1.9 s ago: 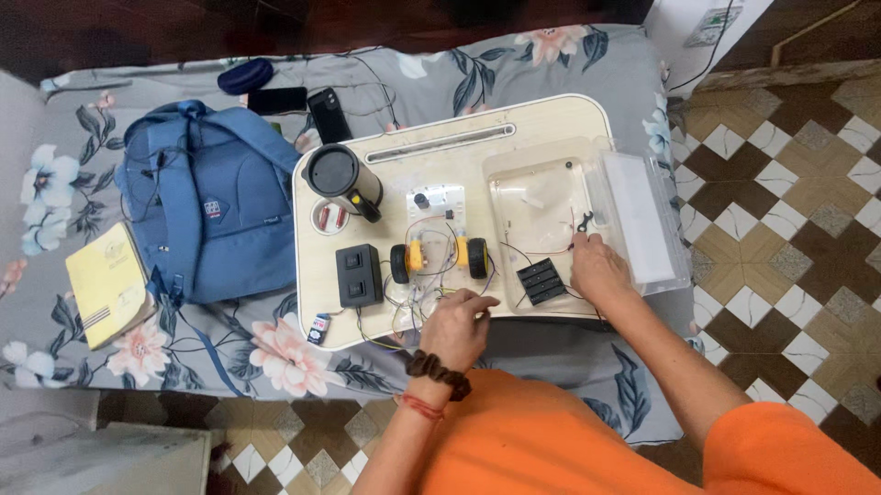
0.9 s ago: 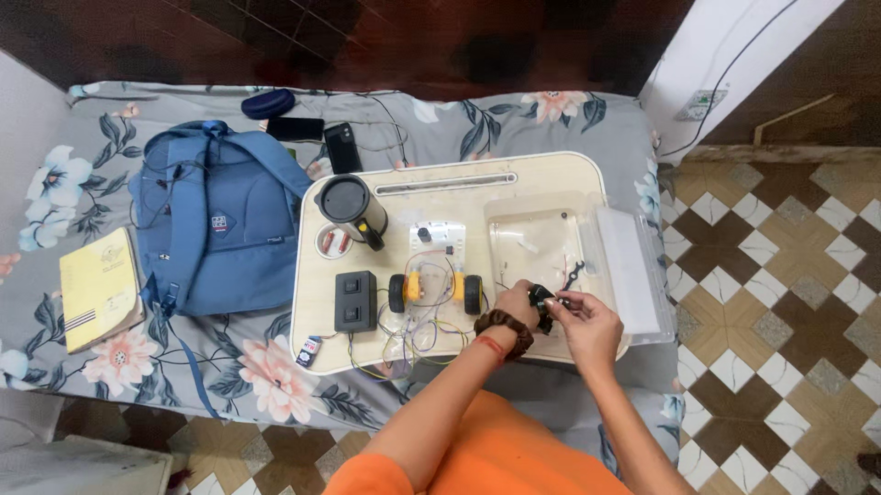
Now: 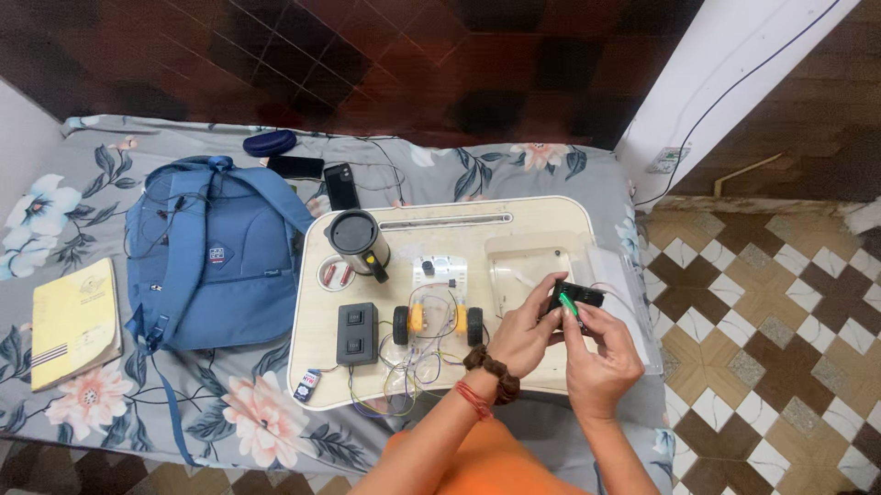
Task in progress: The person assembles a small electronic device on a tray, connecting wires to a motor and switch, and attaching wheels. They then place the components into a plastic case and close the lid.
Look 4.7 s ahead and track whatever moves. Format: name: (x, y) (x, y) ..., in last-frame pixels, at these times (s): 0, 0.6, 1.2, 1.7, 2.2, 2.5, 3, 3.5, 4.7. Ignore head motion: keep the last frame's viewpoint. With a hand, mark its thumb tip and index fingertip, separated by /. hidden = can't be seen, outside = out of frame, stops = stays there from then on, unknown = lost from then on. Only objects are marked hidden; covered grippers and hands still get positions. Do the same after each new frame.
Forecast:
black battery holder: (578, 298) (574, 295) (575, 287) (568, 312) (574, 326) (578, 331) (592, 301) (552, 321) (504, 329)
small green battery: (569, 304) (573, 305) (562, 284) hidden hidden hidden hidden hidden hidden
left hand: (559, 313)/(563, 273) (565, 308)/(567, 280) (565, 293)/(559, 273) (556, 294)/(547, 290) (574, 315)/(571, 301) (580, 322)/(577, 305) (572, 308)/(556, 281) (541, 316)/(546, 317) (352, 360)/(354, 351)
right hand: (570, 315)/(581, 311) (578, 319)/(587, 315) (576, 324)/(574, 305) (559, 340)/(571, 317) (589, 328)/(593, 303) (596, 318)/(593, 304) (618, 291)/(609, 281) (565, 336)/(563, 325) (468, 354)/(478, 355)

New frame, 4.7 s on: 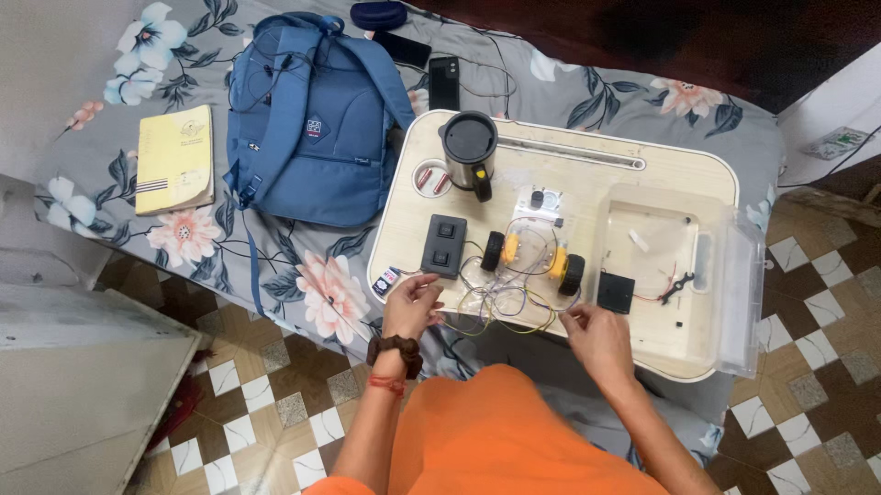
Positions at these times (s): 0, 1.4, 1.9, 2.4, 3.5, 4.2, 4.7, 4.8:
blue and white 9V battery: (385, 282) (400, 289) (416, 271) (441, 272) (448, 276) (425, 260) (431, 246) (433, 248)
black switch box: (443, 246) (443, 246) (443, 246) (443, 246) (443, 246) (444, 262) (451, 267) (452, 267)
left hand: (438, 288)/(438, 279) (410, 297)/(407, 267) (427, 287)/(424, 249) (450, 279)/(439, 252) (448, 281)/(457, 275) (447, 263)/(422, 257) (460, 266)/(434, 251) (461, 266)/(441, 261)
right hand: (563, 313)/(570, 316) (438, 286)/(447, 267) (416, 279)/(423, 258) (435, 300)/(450, 260) (457, 279)/(451, 265) (478, 316)/(487, 316) (542, 307)/(541, 311) (539, 304)/(540, 304)

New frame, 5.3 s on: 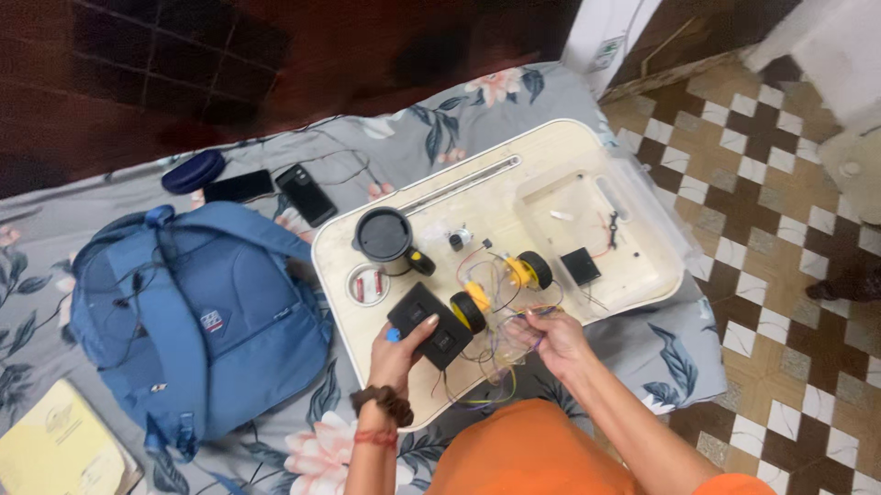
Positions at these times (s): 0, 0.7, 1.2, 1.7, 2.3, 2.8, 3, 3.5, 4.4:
blue and white 9V battery: (392, 336) (561, 249) (653, 225) (679, 211) (690, 197) (699, 185) (703, 180) (715, 235) (665, 259)
black switch box: (429, 326) (543, 241) (592, 228) (614, 215) (612, 204) (610, 158) (629, 172) (672, 236) (683, 255)
clear robot chassis with yellow wheels: (497, 285) (636, 216) (642, 207) (724, 187) (724, 187) (724, 187) (724, 187) (724, 187) (634, 202)
left hand: (431, 322)/(423, 313) (544, 235)/(532, 229) (594, 220)/(579, 228) (611, 209)/(599, 221) (602, 191)/(600, 211) (599, 164)/(599, 169) (627, 178)/(614, 176) (673, 259)/(649, 226) (591, 261)/(592, 247)
right hand: (530, 312)/(529, 309) (637, 248)/(634, 244) (605, 243)/(605, 240) (701, 277)/(694, 272) (712, 247)/(705, 264) (643, 196)/(638, 206) (631, 266)/(632, 264) (690, 262)/(670, 216) (699, 261)/(682, 230)

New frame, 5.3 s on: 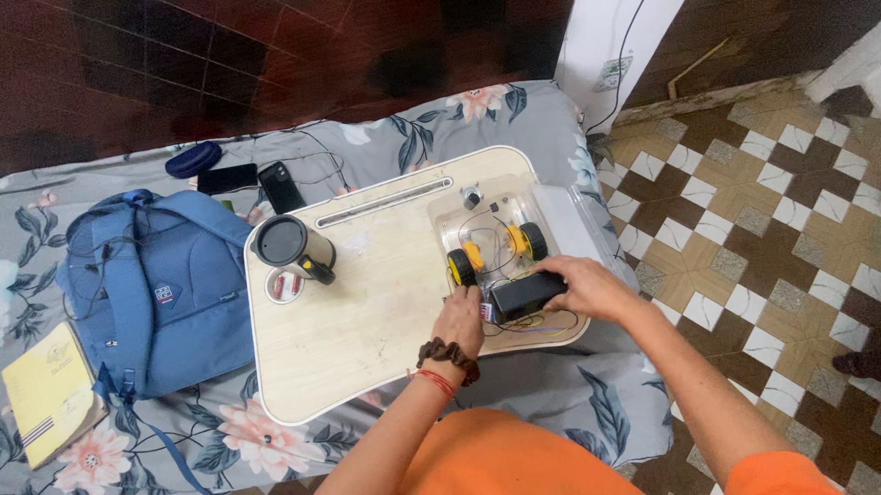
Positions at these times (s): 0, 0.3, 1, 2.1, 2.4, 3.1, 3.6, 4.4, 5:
black switch box: (527, 296) (552, 269) (539, 302) (537, 314) stops
steel self-stirring mug with black lid: (293, 246) (293, 246) (293, 246) (293, 246) (293, 246) (293, 246) (289, 248) (418, 245) (420, 242)
left hand: (470, 316)/(477, 302) (493, 330)/(490, 310) (501, 309)/(478, 247) (509, 313)/(482, 254) (513, 309)/(490, 252) (437, 329)/(404, 289) (273, 305)/(248, 289) (390, 250)/(381, 232) (309, 274)/(305, 270)
right hand: (549, 311)/(536, 269) (577, 287)/(572, 250) (564, 320)/(557, 281) (563, 323)/(555, 291) (523, 295)/(529, 251) (460, 324)/(467, 287) (303, 266)/(317, 282) (416, 293)/(442, 283) (308, 309)/(315, 289)

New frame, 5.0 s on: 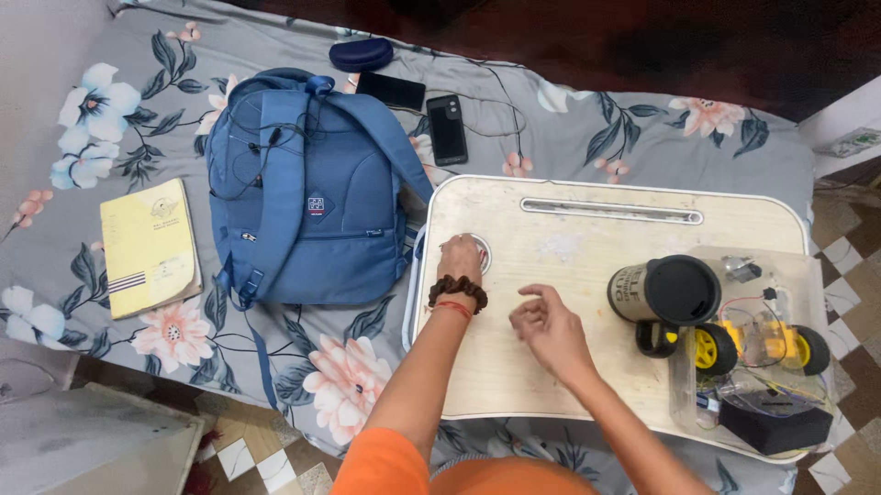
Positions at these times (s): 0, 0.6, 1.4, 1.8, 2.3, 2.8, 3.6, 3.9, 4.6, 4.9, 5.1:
steel self-stirring mug with black lid: (663, 293) (663, 293) (663, 293) (663, 293) (663, 293) (663, 293) (663, 293) (663, 293) (656, 296) (637, 312) (657, 321)
bunch of small red batteries: (471, 269) (477, 272) (461, 331) hidden hidden hidden (697, 421) (631, 388) (596, 352) hidden hidden
clear plastic lid with edWine label: (829, 344) (829, 344) (829, 344) (829, 344) (849, 343) (832, 362) (789, 352) stops
left hand: (470, 250)/(467, 244) (485, 256)/(487, 252) (444, 313)/(454, 321) (647, 377)/(644, 382) (791, 428)/(780, 410) (758, 379)/(711, 383) (698, 394)/(732, 386) (625, 373)/(644, 360) (606, 334)/(608, 327) (596, 328)/(594, 320) (590, 325)/(586, 325)
right hand: (519, 318)/(525, 294) (572, 255)/(510, 260) (484, 342)/(488, 332) (781, 414)/(806, 413) (869, 408)/(857, 405) (798, 474)/(824, 441) (792, 488)/(784, 442) (740, 446)/(726, 406) (656, 348)/(631, 344) (646, 365)/(624, 365) (671, 394)/(664, 375)

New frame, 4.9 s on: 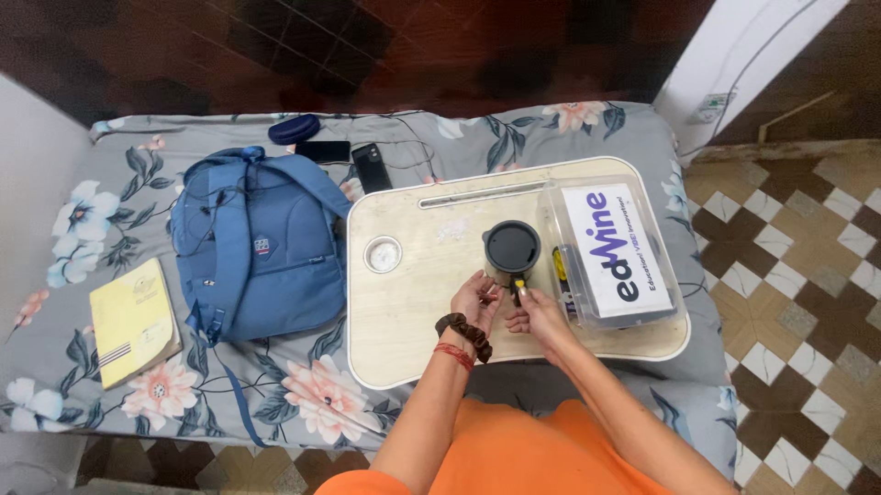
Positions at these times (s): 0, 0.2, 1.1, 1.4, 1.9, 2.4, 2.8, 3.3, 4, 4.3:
steel self-stirring mug with black lid: (511, 253) (511, 249) (536, 263) (521, 219) (532, 207) (487, 216) (461, 202) (498, 202) (520, 188) (535, 175)
left hand: (482, 273)/(486, 271) (477, 272)/(480, 275) (496, 267)/(502, 289) (543, 269)/(542, 261) (452, 279)/(451, 259) (398, 242)/(396, 227) (404, 219)/(396, 217) (438, 204)/(485, 188) (474, 194)/(514, 176) (490, 168)/(518, 162)
right hand: (523, 290)/(513, 298) (531, 299)/(530, 290) (563, 252)/(548, 222) (537, 242)/(525, 257) (570, 222)/(554, 243) (515, 226)/(507, 244) (491, 209)/(480, 224) (569, 165)/(561, 189) (597, 141)/(592, 165) (604, 122)/(602, 143)

